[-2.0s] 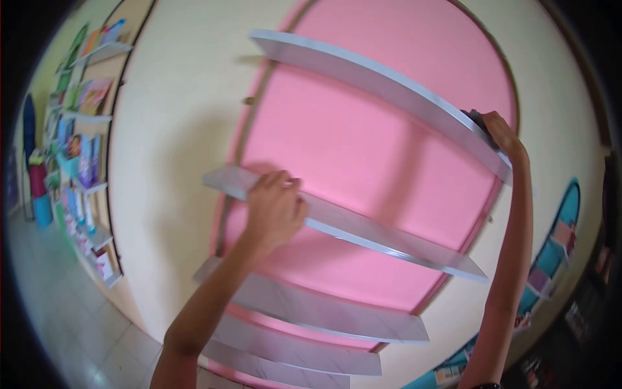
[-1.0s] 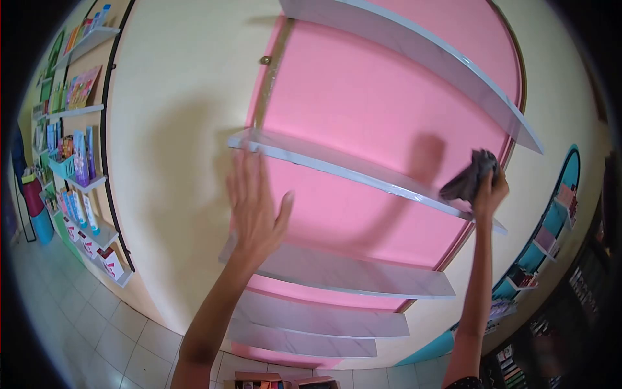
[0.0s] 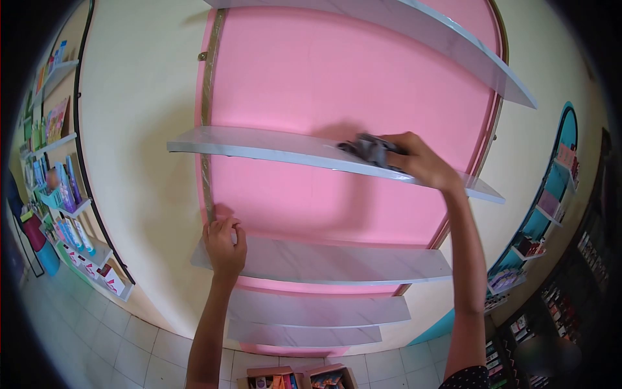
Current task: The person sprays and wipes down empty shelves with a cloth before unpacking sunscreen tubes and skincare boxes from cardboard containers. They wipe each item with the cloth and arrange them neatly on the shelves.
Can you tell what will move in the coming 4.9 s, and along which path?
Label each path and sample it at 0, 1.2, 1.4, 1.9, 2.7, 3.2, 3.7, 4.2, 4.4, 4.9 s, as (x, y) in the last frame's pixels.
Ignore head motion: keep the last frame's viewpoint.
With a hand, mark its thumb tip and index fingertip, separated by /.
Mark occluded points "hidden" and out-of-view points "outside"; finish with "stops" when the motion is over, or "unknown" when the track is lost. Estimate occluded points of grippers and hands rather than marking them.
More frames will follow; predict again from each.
grey cleaning cloth: (369, 150) (437, 169) (469, 179) (469, 177) (420, 160) (363, 147) (339, 145) (331, 144) (282, 134) (206, 131)
left hand: (236, 227)/(237, 224) (237, 228)/(239, 225) (235, 226)/(233, 217) (239, 226)/(209, 200) (246, 225)/(207, 203) (246, 225)/(209, 203) (246, 224)/(209, 200) (245, 223)/(209, 202) (248, 226)/(209, 203) (249, 227)/(207, 203)
right hand: (384, 157)/(380, 158) (449, 175)/(445, 174) (473, 182)/(470, 182) (475, 178)/(474, 177) (426, 161)/(422, 164) (368, 149)/(364, 154) (348, 145)/(340, 149) (341, 146)/(329, 148) (287, 134)/(288, 139) (205, 131)/(215, 137)

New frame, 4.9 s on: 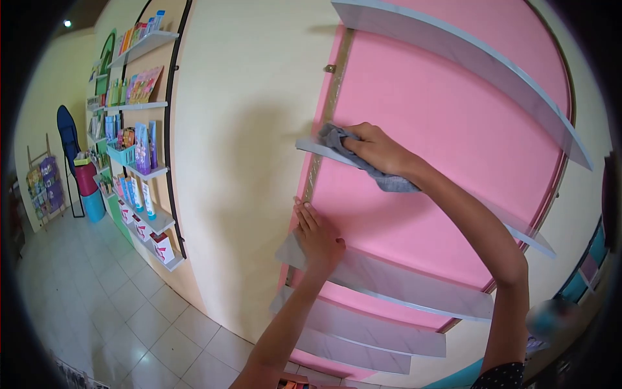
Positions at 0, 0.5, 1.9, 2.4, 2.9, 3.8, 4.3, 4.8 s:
grey cleaning cloth: (336, 140) (343, 144) (542, 235) (513, 217) (353, 147) (497, 313) (426, 293) (332, 263)
right hand: (338, 140)/(340, 148) (350, 146)/(346, 152) (544, 233)/(539, 239) (520, 220)/(515, 222) (358, 150)/(361, 154) (503, 309)/(500, 304) (433, 304)/(429, 283) (336, 272)/(335, 254)

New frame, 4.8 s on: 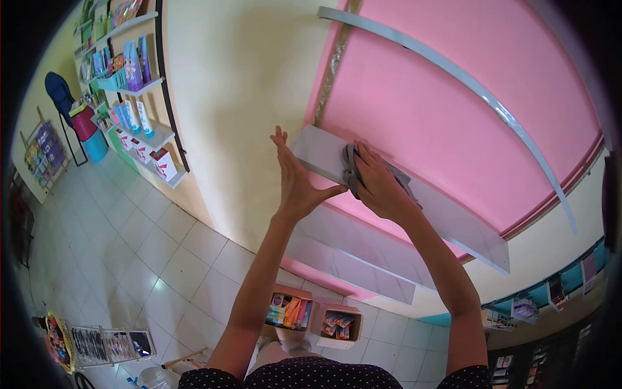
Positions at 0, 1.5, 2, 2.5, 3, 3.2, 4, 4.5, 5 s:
grey cleaning cloth: (353, 167) (305, 145) (304, 148) (338, 156) (345, 153) (326, 163) (459, 214) (495, 289) (443, 278)
left hand: (348, 189)/(273, 136) (332, 175)/(266, 135) (331, 175)/(266, 135) (332, 176)/(267, 135) (334, 175)/(268, 135) (335, 176)/(270, 134) (336, 174)/(279, 131) (331, 172)/(275, 132) (323, 173)/(278, 138)
right hand: (357, 179)/(357, 157) (314, 149)/(307, 138) (313, 151)/(305, 137) (343, 165)/(341, 152) (356, 166)/(349, 151) (345, 174)/(333, 156) (463, 225)/(460, 210) (505, 282)/(501, 278) (444, 284)/(448, 276)

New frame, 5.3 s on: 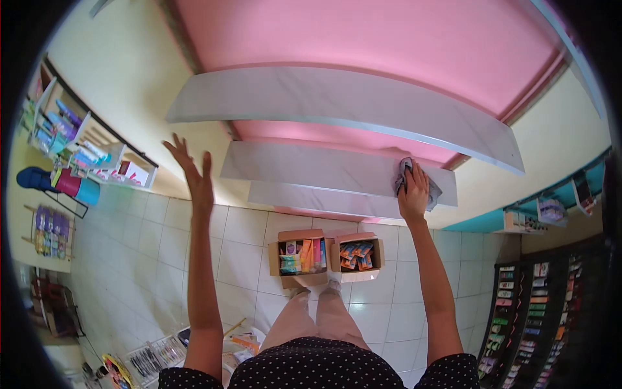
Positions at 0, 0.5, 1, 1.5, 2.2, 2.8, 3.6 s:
grey cleaning cloth: (406, 177) (327, 165) (232, 161) (312, 168) (344, 163) (398, 163) (355, 138)
left hand: (210, 152)/(169, 142) (268, 307)/(246, 297) (267, 311)/(258, 307) (261, 321)/(251, 318) (267, 315)/(256, 311) (256, 321)/(246, 320) (259, 330)/(251, 329)
right hand: (407, 184)/(408, 170) (330, 175)/(324, 157) (236, 172)/(231, 157) (320, 177)/(312, 161) (334, 168)/(337, 152) (421, 168)/(413, 152) (393, 127)/(376, 128)

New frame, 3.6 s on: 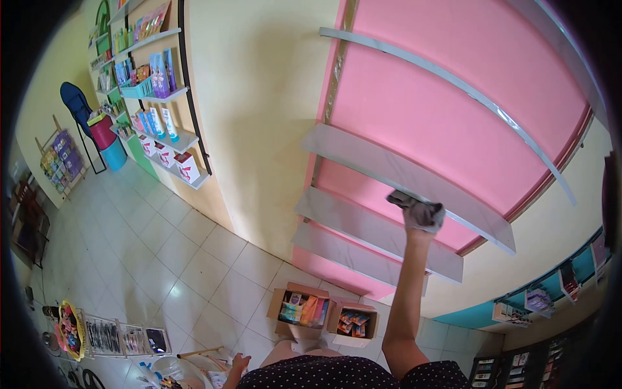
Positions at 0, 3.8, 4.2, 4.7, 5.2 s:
grey cleaning cloth: (420, 211) hidden (496, 300) (426, 279) (316, 230)
left hand: (252, 357)/(241, 354) (260, 341)/(249, 335) (260, 349)/(249, 343) (255, 356)/(246, 350) (250, 357)/(242, 353)

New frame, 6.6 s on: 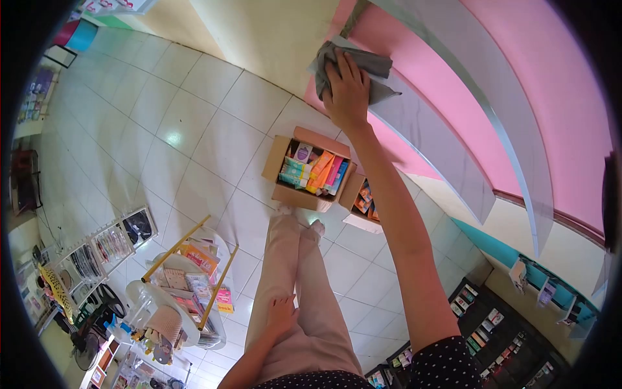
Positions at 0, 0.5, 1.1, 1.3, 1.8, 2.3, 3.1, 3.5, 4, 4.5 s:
grey cleaning cloth: (348, 70) (436, 145) (444, 160) (444, 162) (429, 138) (427, 129) (396, 169) (316, 183) (312, 178) (316, 219)
large bunch of teal sunscreen tubes: (294, 175) (294, 175) (294, 175) (294, 175) (294, 175) (294, 175) (294, 175) (294, 175) (290, 171) (272, 201)
small bunch of teal sunscreen tubes: (297, 166) (297, 166) (297, 166) (297, 166) (297, 166) (297, 166) (297, 166) (297, 166) (296, 162) (308, 184)
left hand: (298, 310)/(294, 296) (288, 317)/(284, 313) (327, 334)/(319, 333) (327, 378)/(324, 378) (322, 329)/(318, 324) (308, 286)/(305, 278) (288, 246)/(286, 241) (294, 181)/(291, 186) (295, 171)/(292, 177) (271, 197)/(281, 193)
right hand: (336, 90)/(338, 67) (424, 144)/(430, 133) (432, 164)/(440, 150) (432, 163)/(441, 148) (412, 136)/(422, 121) (417, 130)/(423, 112) (386, 185)/(390, 173) (311, 178)/(312, 169) (305, 169)/(307, 161) (314, 196)/(307, 190)

